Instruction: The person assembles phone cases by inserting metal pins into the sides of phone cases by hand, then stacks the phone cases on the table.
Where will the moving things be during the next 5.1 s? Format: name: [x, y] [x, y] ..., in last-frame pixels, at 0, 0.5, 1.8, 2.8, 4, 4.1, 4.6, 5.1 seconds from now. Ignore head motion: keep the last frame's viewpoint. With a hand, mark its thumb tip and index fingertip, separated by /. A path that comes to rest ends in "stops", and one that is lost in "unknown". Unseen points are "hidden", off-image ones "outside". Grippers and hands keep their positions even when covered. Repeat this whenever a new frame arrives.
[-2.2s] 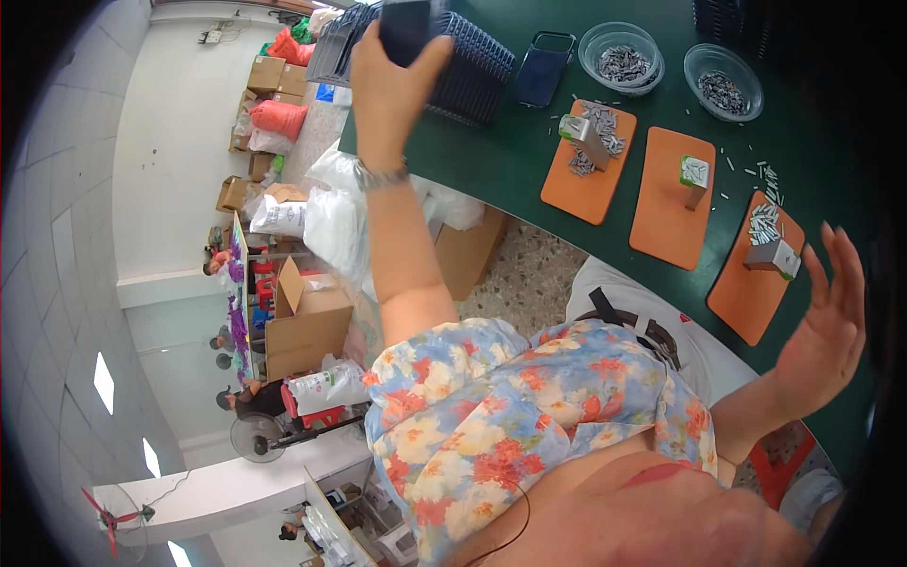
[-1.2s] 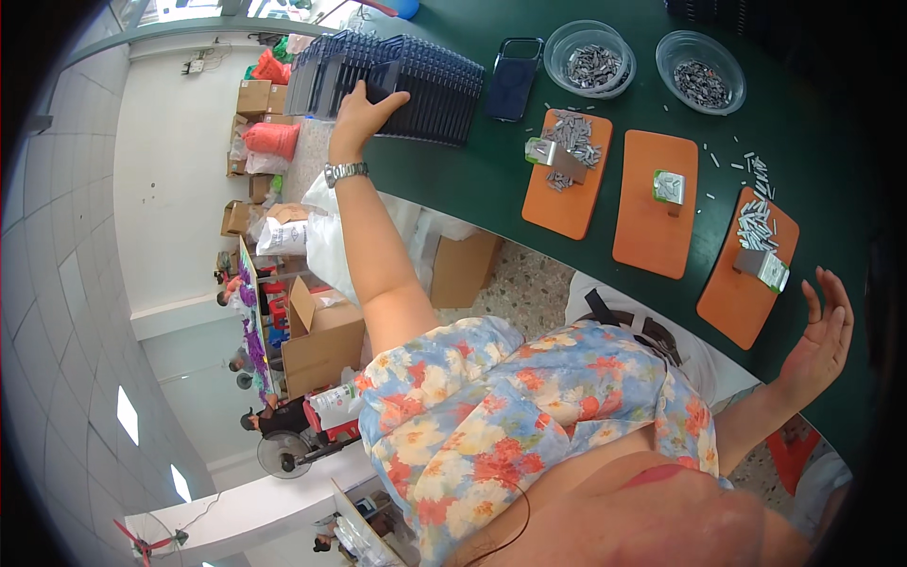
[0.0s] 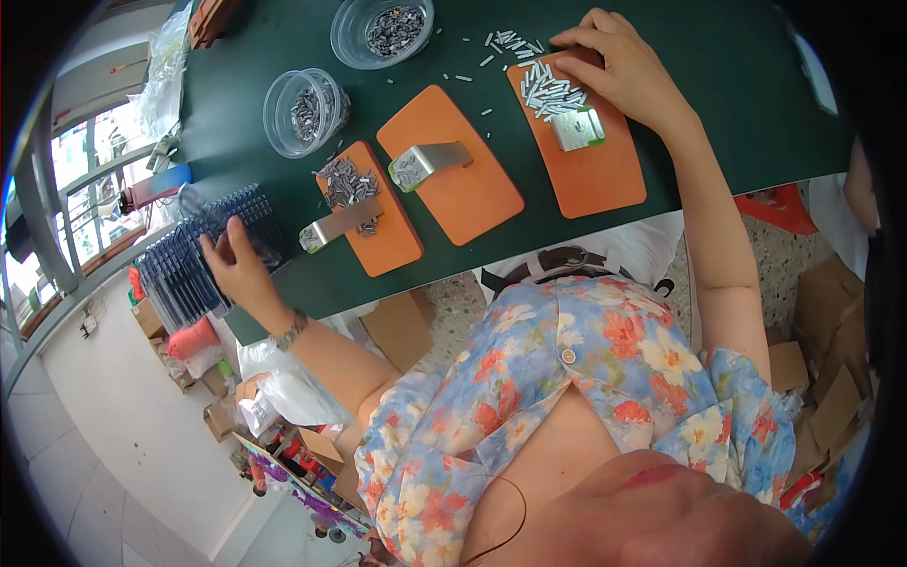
dark blue phone case with clear rim: [210, 227] [315, 343] [517, 229] [643, 187] [627, 164] [635, 152] [467, 240] [412, 208]
small metal pin: hidden [622, 71] [586, 100] hidden hidden hidden hidden hidden
left hand: [236, 221]/[209, 236] [342, 459]/[302, 274] [501, 291]/[516, 209] [650, 250]/[622, 152] [650, 221]/[626, 155] [627, 254]/[640, 169] [561, 314]/[479, 189] [452, 277]/[432, 173]
right hand: [563, 51]/[567, 34] [636, 50]/[619, 63] [604, 110]/[593, 94] [683, 60]/[677, 110] [578, 33]/[585, 62] [642, 51]/[587, 36] [386, 246]/[355, 164] [451, 122]/[438, 121]

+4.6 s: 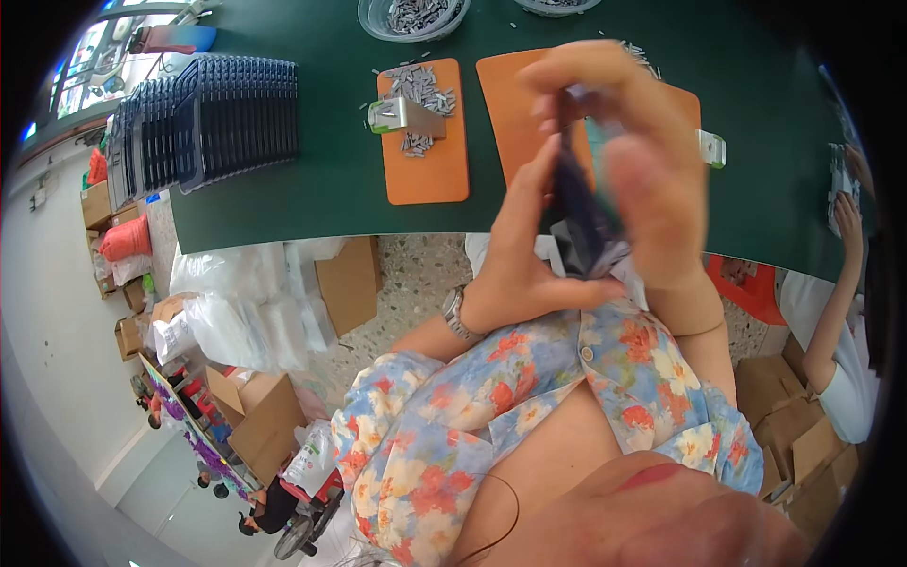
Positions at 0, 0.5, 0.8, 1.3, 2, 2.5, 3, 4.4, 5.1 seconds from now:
dark blue phone case with clear rim: [584, 191] [498, 145] [503, 143] [511, 134] [509, 136] [521, 142] [558, 161] [351, 211] [356, 182]
left hand: [606, 304]/[566, 159] [534, 225]/[512, 125] [537, 210]/[512, 122] [547, 208]/[519, 113] [541, 214]/[521, 118] [552, 213]/[528, 123] [586, 210]/[557, 138] [418, 320]/[352, 151] [422, 292]/[358, 118]
right hand: [675, 136]/[547, 58] [592, 87]/[569, 80] [593, 87]/[579, 92] [593, 90]/[582, 96] [562, 92]/[564, 95] [569, 102]/[576, 101] [579, 71]/[585, 81] [456, 108]/[447, 85] [457, 123]/[441, 101]

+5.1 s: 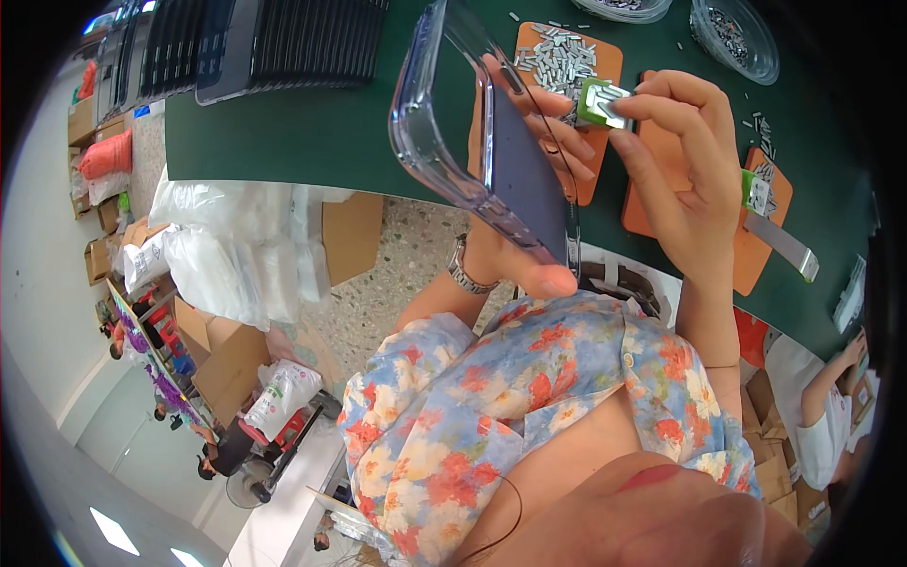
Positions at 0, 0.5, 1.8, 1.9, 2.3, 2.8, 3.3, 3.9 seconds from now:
dark blue phone case with clear rim: [489, 149] [515, 148] [544, 133] [544, 135] [586, 140] [583, 148] [509, 108] [492, 109]
left hand: [564, 316]/[483, 64] [576, 310]/[551, 84] [561, 208]/[557, 101] [566, 210]/[555, 102] [599, 205]/[574, 118] [596, 227]/[565, 135] [565, 181]/[519, 73] [523, 169]/[483, 63]
right hand: [624, 131]/[626, 105] [613, 135]/[621, 118] [608, 97]/[613, 91] [609, 104]/[612, 95] [644, 68]/[623, 68] [618, 67]/[647, 107] [679, 54]/[654, 54] [606, 47]/[611, 46]

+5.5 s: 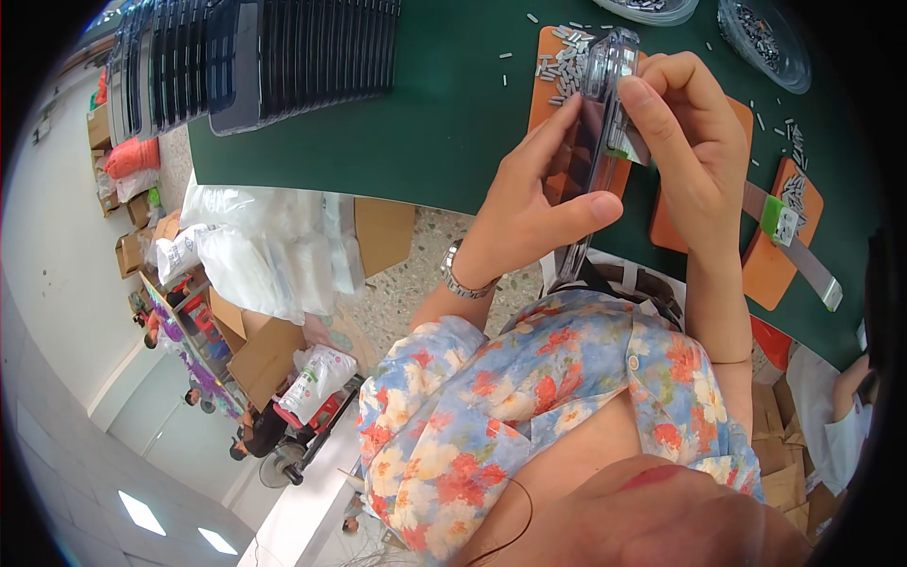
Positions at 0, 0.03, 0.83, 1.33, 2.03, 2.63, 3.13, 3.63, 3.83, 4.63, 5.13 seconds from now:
dark blue phone case with clear rim: [594, 145] [592, 143] [502, 124] [236, 135] [214, 43] hidden hidden hidden hidden hidden hidden
left hand: [610, 213]/[569, 107] [610, 213]/[571, 110] [505, 164]/[521, 89] [316, 174]/[216, 101] [252, 52]/[193, 58] [305, 113]/[192, 99] [357, 152]/[358, 145] [394, 146]/[431, 142] [367, 144]/[407, 139] [359, 127]/[400, 127] [123, 155]/[137, 140]
right hand: [635, 88]/[636, 95] [633, 87]/[636, 95] [729, 172]/[683, 120] [594, 216]/[605, 210] [580, 225]/[596, 221] [594, 207]/[610, 213] [633, 210]/[658, 214] [628, 210]/[655, 222] [559, 210]/[578, 223] outside [523, 54]/[496, 66]

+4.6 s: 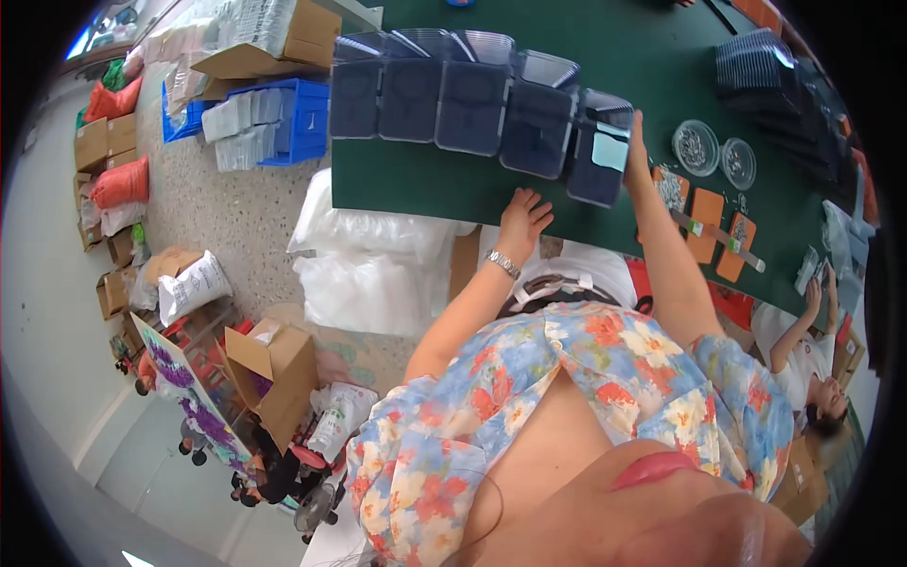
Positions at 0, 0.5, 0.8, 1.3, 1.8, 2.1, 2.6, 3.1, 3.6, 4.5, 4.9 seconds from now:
row of stacked dark blue phone cases: [475, 102] [475, 102] [475, 102] [475, 102] [475, 102] [475, 102] [475, 102] [474, 119] [487, 83] [464, 19] [460, 19]
pink and blue water bottle: outside outside outside [524, 8] [584, 0] hidden hidden hidden outside hidden hidden
left hand: [517, 189]/[532, 192] [300, 152]/[313, 142] outside outside outside outside [284, 134]/[297, 141] [345, 101]/[370, 103] [344, 64]/[374, 59] [333, 44]/[362, 42] [345, 38]/[371, 37]
right hand: [636, 115]/[605, 118] [615, 158]/[589, 158] [606, 151]/[584, 152] [609, 160]/[588, 159] [600, 166]/[592, 164] [610, 149]/[585, 149] [603, 161]/[585, 153] [602, 165]/[588, 159] [617, 152]/[608, 146] [603, 65]/[592, 66] [599, 70]/[589, 71]

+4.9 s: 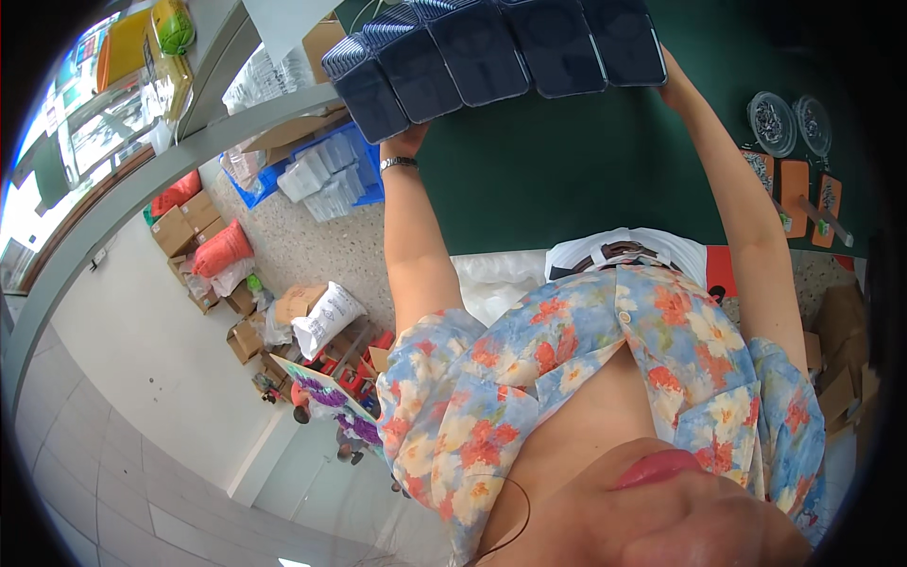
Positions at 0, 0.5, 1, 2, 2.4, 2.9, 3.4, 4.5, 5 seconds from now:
small stack of dark blue phone cases: hidden hidden hidden hidden hidden [592, 27] [599, 32] [355, 77] [353, 91]
left hand: [383, 93]/[406, 78] [384, 103]/[405, 93] [543, 97]/[568, 88] [557, 99]/[564, 93] [578, 123]/[593, 123] [611, 94]/[613, 77] [618, 90]/[625, 86] [387, 139]/[388, 131] [380, 149]/[386, 132]
right hand: [639, 38]/[629, 38] [637, 35]/[627, 35] [645, 27]/[629, 30] [624, 17]/[615, 14] [621, 30]/[612, 30] outside outside [361, 18]/[360, 11] [331, 34]/[347, 32]

